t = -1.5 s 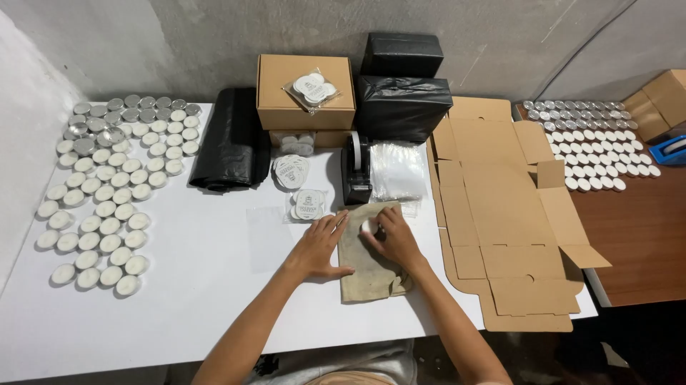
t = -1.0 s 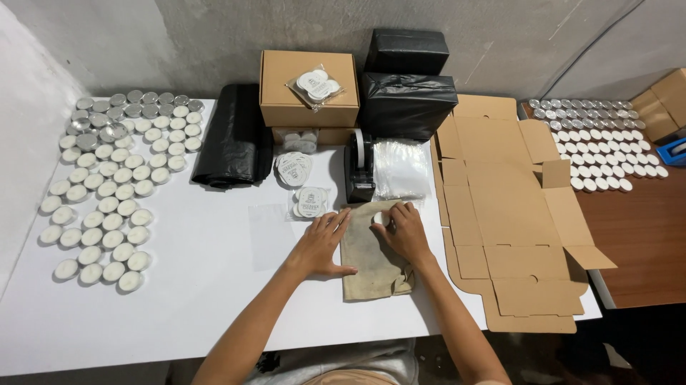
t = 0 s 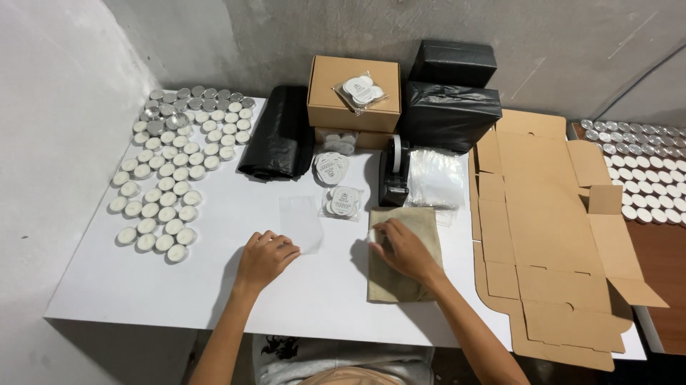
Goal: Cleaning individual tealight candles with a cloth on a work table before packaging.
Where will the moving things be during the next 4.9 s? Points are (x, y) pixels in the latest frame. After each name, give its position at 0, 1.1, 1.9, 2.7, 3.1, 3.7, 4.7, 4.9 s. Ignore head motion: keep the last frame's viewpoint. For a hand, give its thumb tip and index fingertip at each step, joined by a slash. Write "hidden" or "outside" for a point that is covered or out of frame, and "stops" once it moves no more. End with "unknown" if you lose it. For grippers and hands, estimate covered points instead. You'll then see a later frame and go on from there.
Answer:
white tealight candle in a metal cup: (376, 234) hidden hidden (307, 241) stops
small clear plastic bag: (301, 225) (292, 215) (296, 215) (295, 215) (301, 217) (312, 224) (305, 239) (305, 241)
left hand: (299, 254)/(293, 251) (296, 241)/(295, 239) (299, 242)/(298, 238) (302, 250)/(298, 240) (298, 246)/(297, 243) (295, 256)/(302, 252) (308, 271)/(289, 220) (307, 274)/(287, 220)
right hand: (374, 244)/(374, 228) (309, 273)/(304, 258) (312, 260)/(311, 242) (319, 257)/(318, 250) (310, 264)/(307, 252) (314, 260)/(315, 247) stops

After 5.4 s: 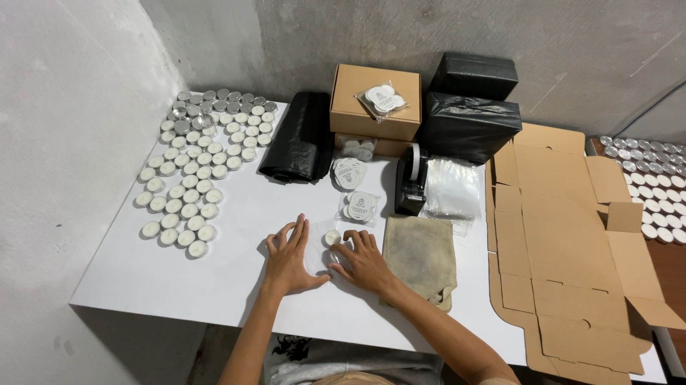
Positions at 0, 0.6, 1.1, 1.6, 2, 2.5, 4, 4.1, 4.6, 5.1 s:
white tealight candle in a metal cup: (332, 237) (333, 237) (333, 238) (332, 235) (330, 234) (335, 231) (370, 235) (373, 238) (366, 238) (367, 235)
white tealight candle in a metal cup: (213, 196) (213, 196) (213, 196) (213, 196) (213, 196) (213, 196) (256, 202) (257, 204) (293, 224) (340, 260)
small clear plastic bag: (324, 247) (325, 249) (325, 251) (325, 251) (323, 250) (318, 246) (360, 256) (361, 256) (357, 254) (356, 252)
left hand: (328, 279)/(308, 224) (328, 283)/(311, 226) (328, 284)/(311, 226) (322, 273)/(309, 222) (305, 250)/(303, 219) (253, 209)/(220, 195) (259, 210)/(258, 200) (261, 211)/(258, 200) (297, 233)/(297, 219) (340, 272)/(344, 254)
right hand: (330, 263)/(333, 251) (331, 259)/(334, 247) (333, 261)/(339, 254) (332, 262)/(332, 248) (333, 261)/(329, 241) (333, 261)/(336, 235) (372, 248)/(368, 238) (374, 247)/(372, 235) (370, 247)/(375, 228) (370, 244)/(378, 229)

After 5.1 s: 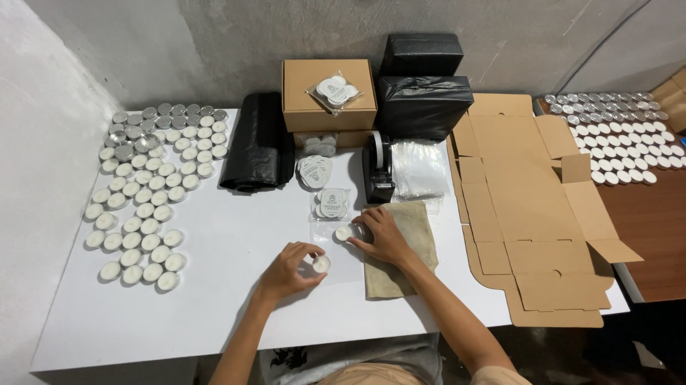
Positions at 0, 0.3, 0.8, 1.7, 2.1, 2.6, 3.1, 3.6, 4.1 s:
white tealight candle in a metal cup: (320, 264) (342, 290) (338, 258) (352, 246) (355, 245) (357, 242) stops
left hand: (324, 273)/(324, 255) (344, 303)/(341, 284) (345, 270)/(335, 247) (330, 235)/(330, 229) (334, 232)/(337, 226) (339, 242)/(336, 227) (337, 234)/(339, 227) (338, 251)/(328, 241) (329, 275)/(327, 273)
right hand: (349, 239)/(354, 223) (349, 239)/(355, 220) (344, 268)/(341, 250) (351, 258)/(350, 240) (352, 254)/(354, 237) (353, 252)/(355, 234) (353, 252)/(356, 234) (354, 252)/(356, 233) (359, 250)/(360, 233)

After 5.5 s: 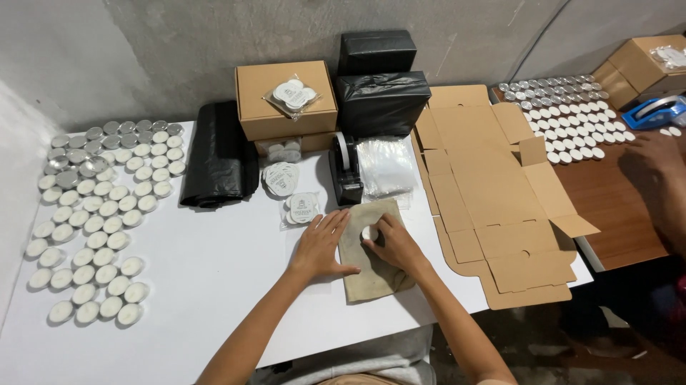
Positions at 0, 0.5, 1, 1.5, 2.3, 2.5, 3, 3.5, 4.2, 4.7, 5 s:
white tealight candle in a metal cup: (370, 233) (371, 222) (363, 238) (374, 219) (374, 221) stops
left hand: (361, 272)/(349, 215) (363, 272)/(349, 216) (362, 272)/(348, 216) (364, 271)/(350, 216) (360, 261)/(349, 217) (357, 253)/(348, 217) (353, 246)/(350, 215) stops
right hand: (366, 242)/(373, 229) (366, 230)/(377, 222) (361, 249)/(369, 237) (368, 227)/(379, 217) stops

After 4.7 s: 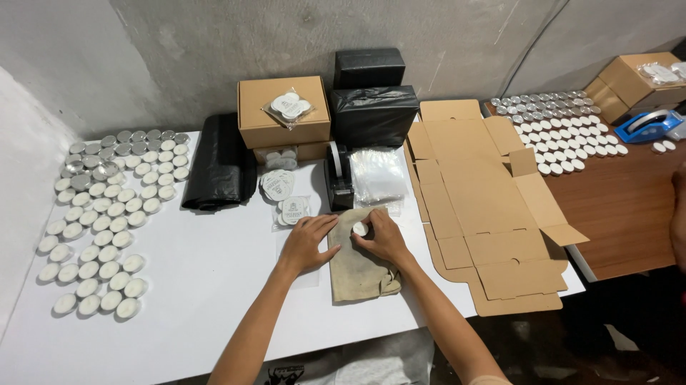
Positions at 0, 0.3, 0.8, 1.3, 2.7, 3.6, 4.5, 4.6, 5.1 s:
white tealight candle in a metal cup: (360, 229) (360, 229) (360, 229) (364, 235) (371, 243) (386, 243) (379, 226) (374, 238) (362, 232)
left hand: (339, 247)/(338, 220) (340, 247)/(339, 221) (340, 247)/(339, 221) (346, 274)/(338, 221) (345, 265)/(336, 221) stops
right hand: (354, 235)/(366, 225) (354, 236)/(366, 225) (354, 236)/(366, 226) (358, 243)/(369, 234) (364, 250)/(376, 241) (380, 250)/(395, 243) (374, 232)/(386, 226) (372, 245)/(377, 235) (358, 241)/(366, 230)

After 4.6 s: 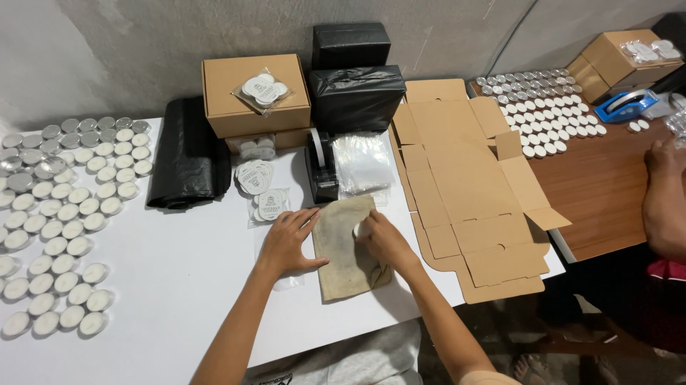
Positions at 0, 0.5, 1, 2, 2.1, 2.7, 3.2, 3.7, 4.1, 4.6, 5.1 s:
white tealight candle in a metal cup: (360, 230) (347, 224) (341, 219) (334, 233) (335, 251) (335, 254) (329, 247) (330, 242) (338, 264) (347, 257) (361, 233)
left hand: (331, 263)/(320, 214) (331, 262)/(312, 211) (329, 273)/(312, 211) (328, 265)/(313, 213) (328, 274)/(313, 212) (328, 281)/(313, 212) stops
right hand: (358, 237)/(363, 226) (344, 235)/(352, 222) (339, 230)/(347, 216) (331, 244)/(339, 230) (335, 265)/(340, 246) (334, 266)/(339, 247) (329, 258)/(331, 244) (328, 254)/(332, 239) (338, 276)/(340, 260) (344, 266)/(351, 253) (357, 238)/(369, 231)

